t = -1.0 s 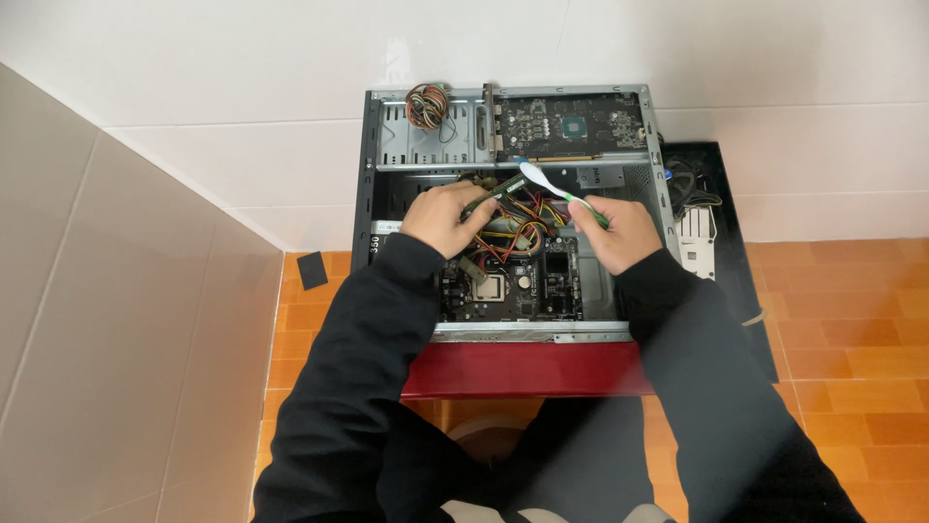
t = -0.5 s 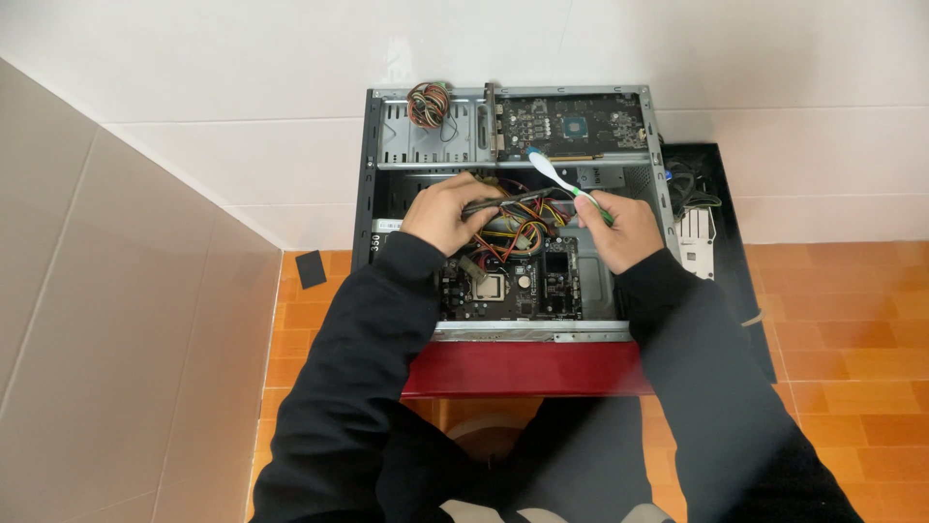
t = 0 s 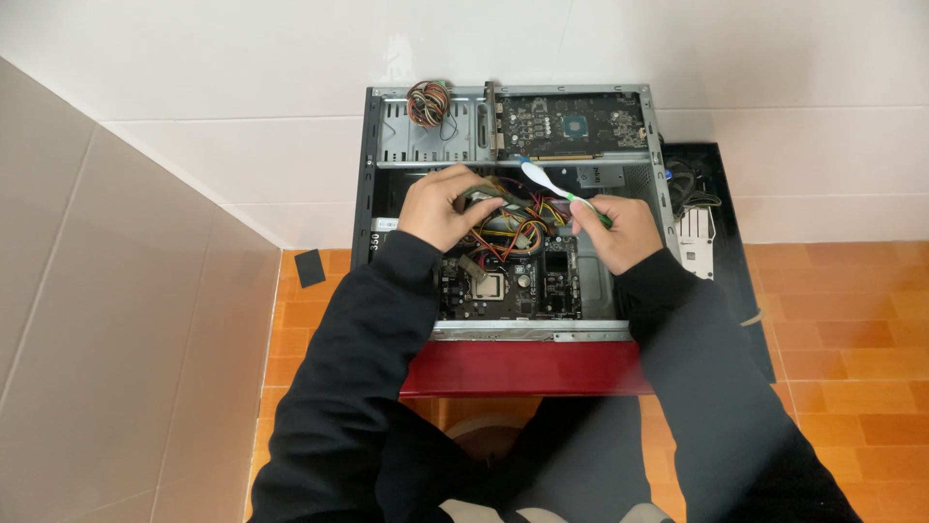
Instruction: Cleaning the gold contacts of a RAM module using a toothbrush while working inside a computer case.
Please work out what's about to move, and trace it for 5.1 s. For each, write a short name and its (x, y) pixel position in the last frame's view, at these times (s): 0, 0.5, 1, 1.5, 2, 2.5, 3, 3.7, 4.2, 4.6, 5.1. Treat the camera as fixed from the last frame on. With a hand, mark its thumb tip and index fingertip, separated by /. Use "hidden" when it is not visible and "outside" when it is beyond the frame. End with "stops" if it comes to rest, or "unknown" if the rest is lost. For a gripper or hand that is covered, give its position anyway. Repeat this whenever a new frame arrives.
green RAM module: (502, 203) (492, 213) (484, 210) (486, 206) (482, 204) (484, 197) (490, 197) (510, 234) (515, 240) (520, 228) (524, 211)
green and white toothbrush: (570, 196) (563, 201) (560, 202) (557, 208) (560, 213) (560, 211) (563, 204) (562, 206) (553, 218) (568, 202) (585, 186)
left hand: (497, 197)/(487, 193) (504, 208)/(485, 216) (500, 206)/(490, 211) (501, 198)/(486, 207) (500, 194)/(475, 208) (496, 195)/(486, 194) (498, 200)/(491, 200) (521, 235)/(511, 241) (522, 243)/(511, 246) (521, 240)/(511, 239) (511, 221)/(502, 223)
right hand: (573, 202)/(575, 235) (567, 211)/(567, 246) (564, 209)/(573, 243) (561, 213)/(576, 245) (558, 217)/(593, 248) (561, 212)/(595, 248) (563, 209)/(578, 241) (549, 231)/(553, 227) (546, 244)/(543, 235) (555, 228)/(554, 226) (566, 208)/(571, 207)

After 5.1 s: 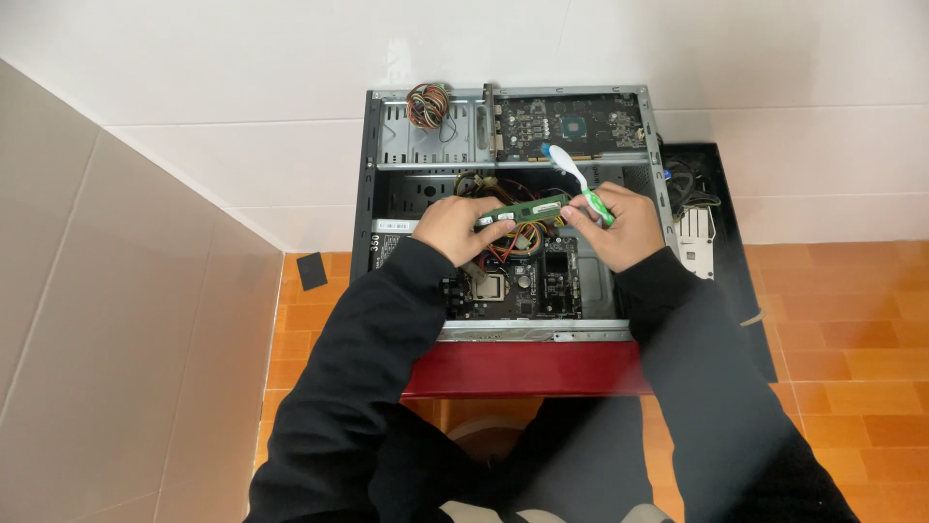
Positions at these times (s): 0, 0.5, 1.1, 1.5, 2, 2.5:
green and white toothbrush: (584, 187) (583, 190) (578, 189) (596, 192) (602, 195) (594, 199)
right hand: (565, 209)/(570, 208) (567, 214)/(568, 210) (566, 203)/(570, 234) (571, 196)/(563, 229) (577, 193)/(554, 214) (569, 200)/(547, 224)

